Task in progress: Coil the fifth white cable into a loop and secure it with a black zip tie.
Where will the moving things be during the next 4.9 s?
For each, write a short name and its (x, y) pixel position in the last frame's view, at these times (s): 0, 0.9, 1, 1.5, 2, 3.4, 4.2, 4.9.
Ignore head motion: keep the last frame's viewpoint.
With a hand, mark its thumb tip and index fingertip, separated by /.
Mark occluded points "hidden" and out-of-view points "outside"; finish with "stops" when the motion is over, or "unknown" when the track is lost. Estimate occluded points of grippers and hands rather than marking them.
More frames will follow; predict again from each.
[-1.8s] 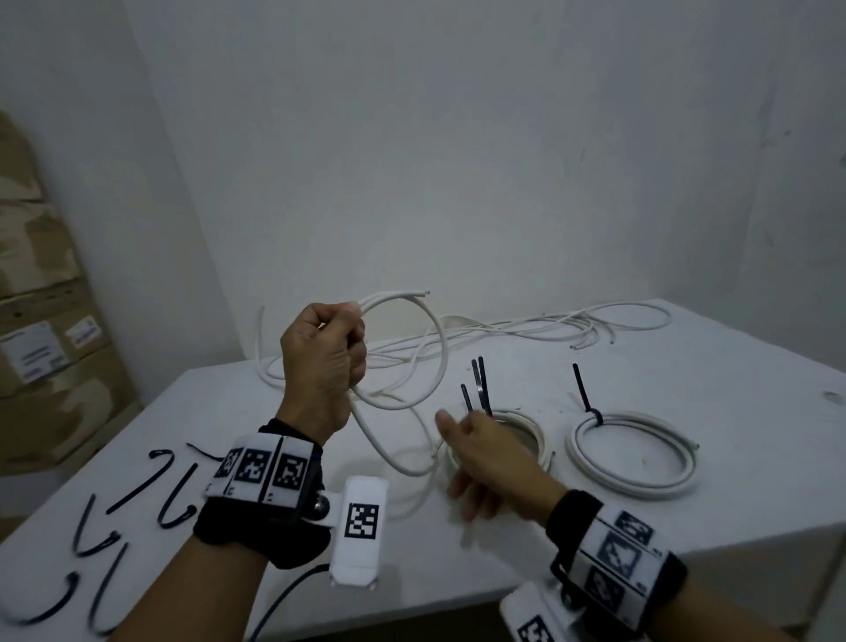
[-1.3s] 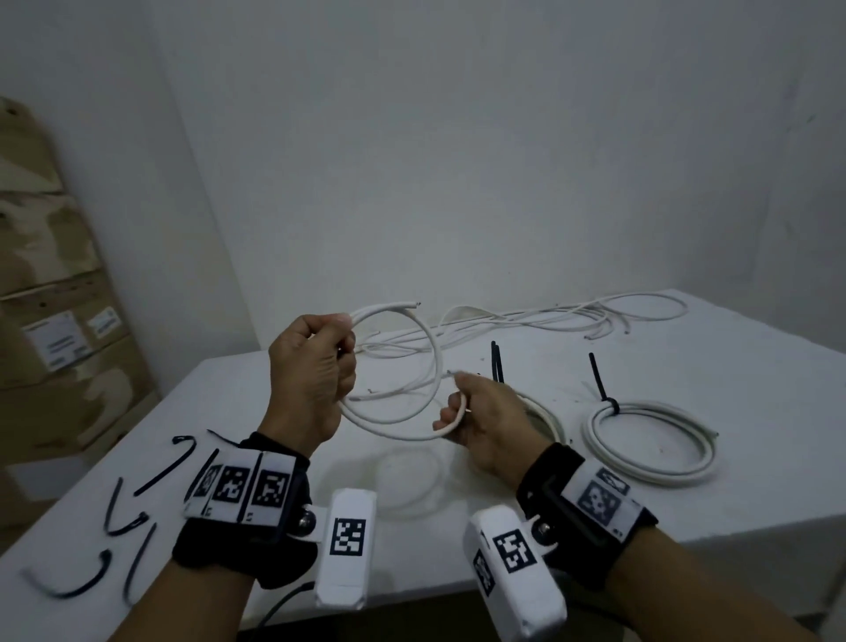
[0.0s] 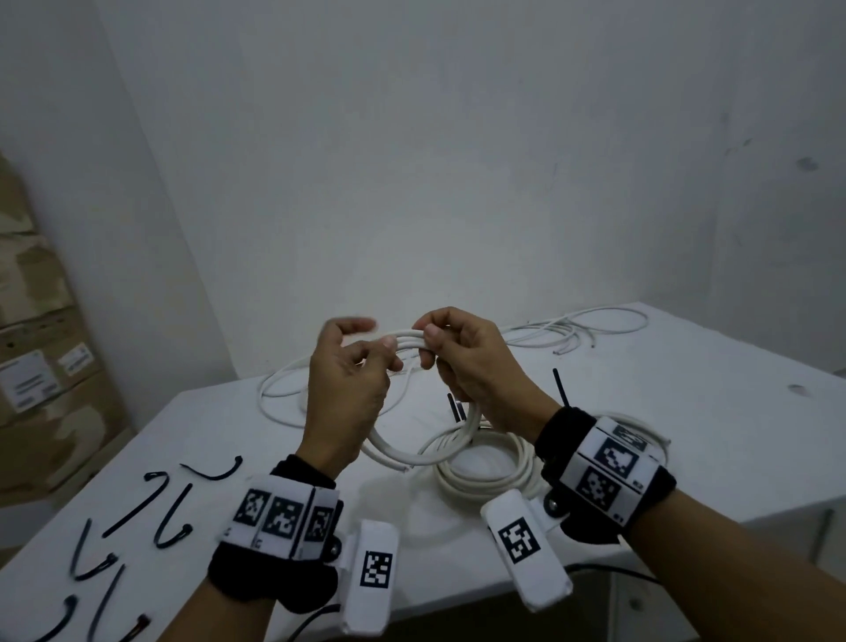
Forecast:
short white cable: (420, 400) (391, 362) (377, 355) (411, 387) (402, 405) (365, 446) (148, 511) (197, 484)
black zip tie: (213, 475) (213, 475) (213, 475) (213, 475) (213, 475) (213, 475) (213, 475) (274, 431)
left hand: (384, 337)/(377, 327) (342, 304)/(342, 321) (322, 302)/(322, 319) (364, 342)/(361, 356) (365, 353)/(364, 367) (334, 396)/(336, 423) (130, 446)/(97, 468) (180, 417)/(153, 439)
right hand: (428, 326)/(416, 333) (477, 327)/(491, 343) (462, 386)/(487, 402) (437, 375)/(430, 379) (447, 361)/(445, 378) (386, 374)/(402, 408) (234, 467)/(226, 464) (284, 437)/(288, 440)

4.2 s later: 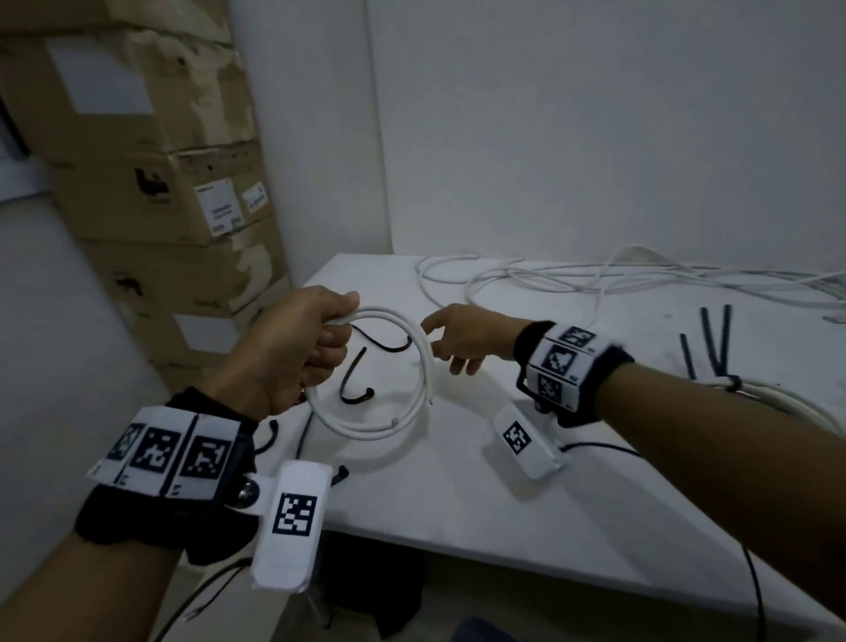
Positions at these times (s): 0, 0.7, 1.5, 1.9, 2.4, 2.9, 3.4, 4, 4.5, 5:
short white cable: (370, 373) (419, 360) outside outside outside (838, 480) (844, 477) (828, 482) (801, 480) (824, 483)
black zip tie: (382, 345) (479, 321) outside outside outside outside outside outside outside outside
left hand: (354, 296)/(330, 312) (405, 278)/(383, 296) outside outside outside outside outside (836, 376)/outside (815, 379)/outside (839, 379)/outside
right hand: (429, 348)/(415, 341) (485, 331)/(485, 336) outside outside outside outside outside outside outside outside

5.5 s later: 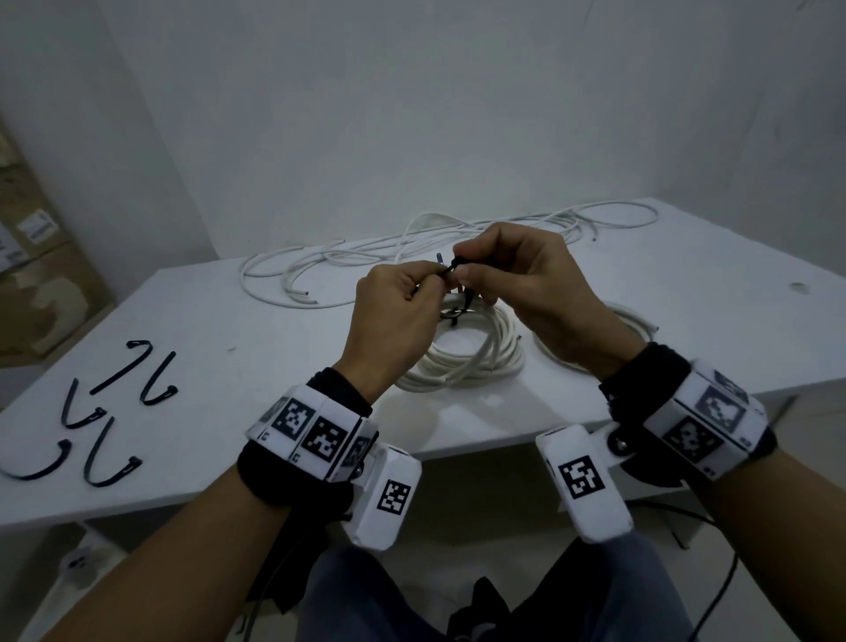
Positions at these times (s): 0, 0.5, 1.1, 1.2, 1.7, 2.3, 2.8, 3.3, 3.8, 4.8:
short white cable: (448, 349) (460, 347) (449, 363) (447, 370) (460, 364) (476, 367) (444, 348) (438, 345) (463, 322) (465, 327)
black zip tie: (461, 283) (468, 288) (460, 292) (463, 290) (475, 241) (467, 237) (418, 226) (404, 226) (407, 230) (459, 278)
left hand: (431, 277)/(469, 280) (444, 276)/(475, 284) (439, 282)/(465, 271) (449, 289)/(467, 266) (459, 287)/(468, 297) (476, 284)/(462, 289) (424, 270)/(414, 281) (415, 272)/(409, 282) (424, 289)/(431, 279) (437, 303)/(430, 295)
right hand: (459, 277)/(459, 256) (471, 279)/(486, 256) (451, 268)/(465, 271) (453, 266)/(466, 268) (484, 170)/(497, 183) (457, 229)/(474, 238) (501, 318)/(503, 327) (476, 329)/(505, 316) (509, 303)/(508, 287) (498, 324)/(510, 318)

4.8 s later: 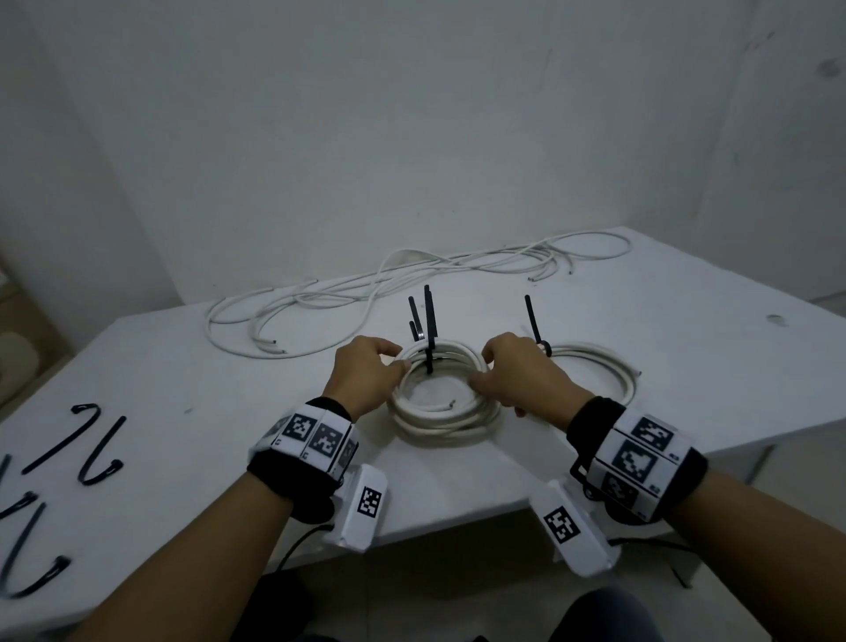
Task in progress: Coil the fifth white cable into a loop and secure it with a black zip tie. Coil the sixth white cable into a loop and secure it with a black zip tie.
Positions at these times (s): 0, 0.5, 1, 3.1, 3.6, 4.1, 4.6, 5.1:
long white cable: (344, 298) (344, 298) (344, 298) (288, 272) (296, 169) (335, 171) (307, 125) (294, 221)
left hand: (409, 355)/(403, 345) (405, 369)/(389, 387) (413, 353)/(394, 367) unknown
right hand: (474, 376)/(487, 368) (487, 380)/(489, 382) (486, 385)/(489, 390) (317, 262)/(318, 258) (373, 170)/(375, 162) (444, 201)/(453, 209) (428, 66)/(432, 97) (347, 196)/(335, 212)

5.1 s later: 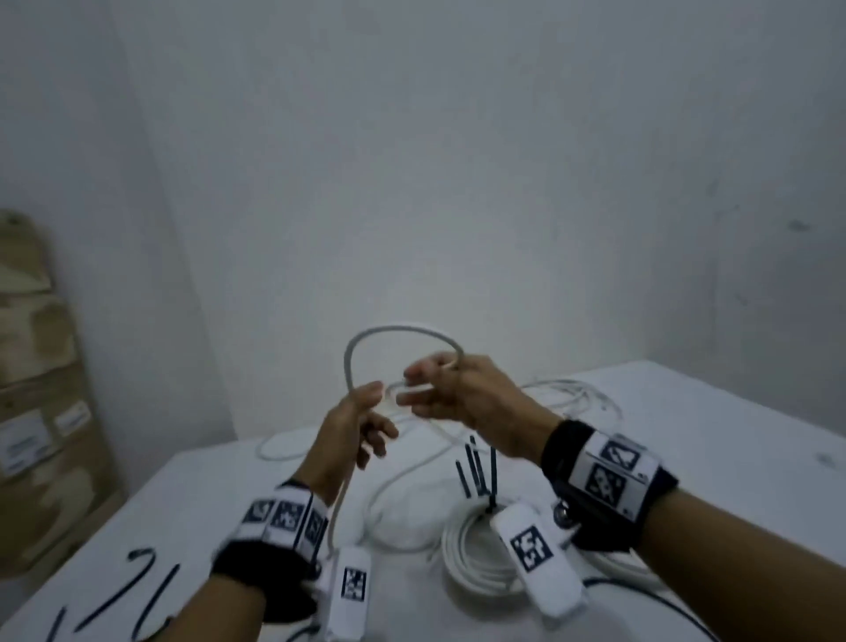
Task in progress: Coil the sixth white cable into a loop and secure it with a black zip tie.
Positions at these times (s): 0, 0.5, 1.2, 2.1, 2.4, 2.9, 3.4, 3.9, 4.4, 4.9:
long white cable: (377, 384) (371, 465) (433, 473) (460, 488) (441, 488) (425, 460) (427, 435) (465, 416) (459, 411) (463, 392)
left hand: (382, 395)/(391, 383) (392, 410)/(396, 427) (409, 409)/(413, 430) (414, 416)/(419, 411) (408, 405)/(419, 402) (428, 449)/(424, 434) (439, 431)/(427, 464) (378, 502)/(361, 494) (472, 306)/(478, 346) (442, 238)/(456, 295)
right hand: (420, 366)/(410, 378) (405, 398)/(395, 439) (404, 473)/(402, 453) (440, 517)/(437, 517) (432, 459)/(425, 470) (429, 382)/(423, 366) (420, 344)/(423, 339) (534, 261)/(514, 263) (450, 376)/(443, 393) (499, 369)/(541, 318)

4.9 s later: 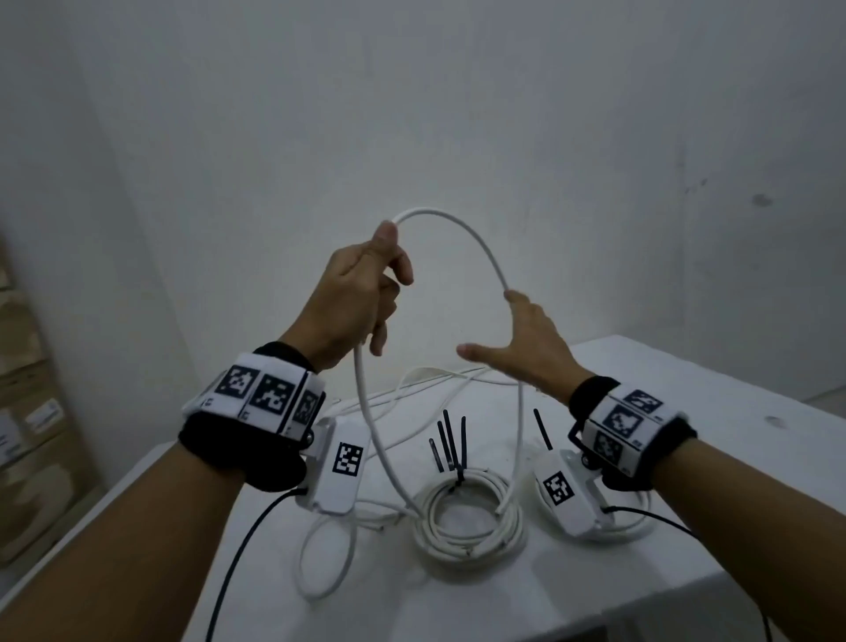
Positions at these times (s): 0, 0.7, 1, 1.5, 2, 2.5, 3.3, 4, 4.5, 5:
long white cable: (416, 371) (402, 416) (396, 438) (391, 479) (387, 431) (388, 449) (319, 459) (297, 513) (302, 478) (264, 514)
left hand: (389, 219)/(406, 276) (318, 382)/(339, 373) (366, 367)/(359, 398) (360, 379)/(352, 419) (316, 390)/(338, 414) (361, 359)/(383, 372) (273, 360)/(277, 357) (228, 414)/(237, 412) (229, 397)/(225, 405) (186, 425)/(183, 436)
right hand: (461, 348)/(503, 297) (518, 321)/(519, 335) (466, 372)/(474, 367) (380, 374)/(383, 310) (416, 332)/(419, 349) (404, 354)/(406, 366) (354, 574)/(394, 577) (359, 424)/(354, 411) (315, 630)/outside (336, 560)/(358, 518)

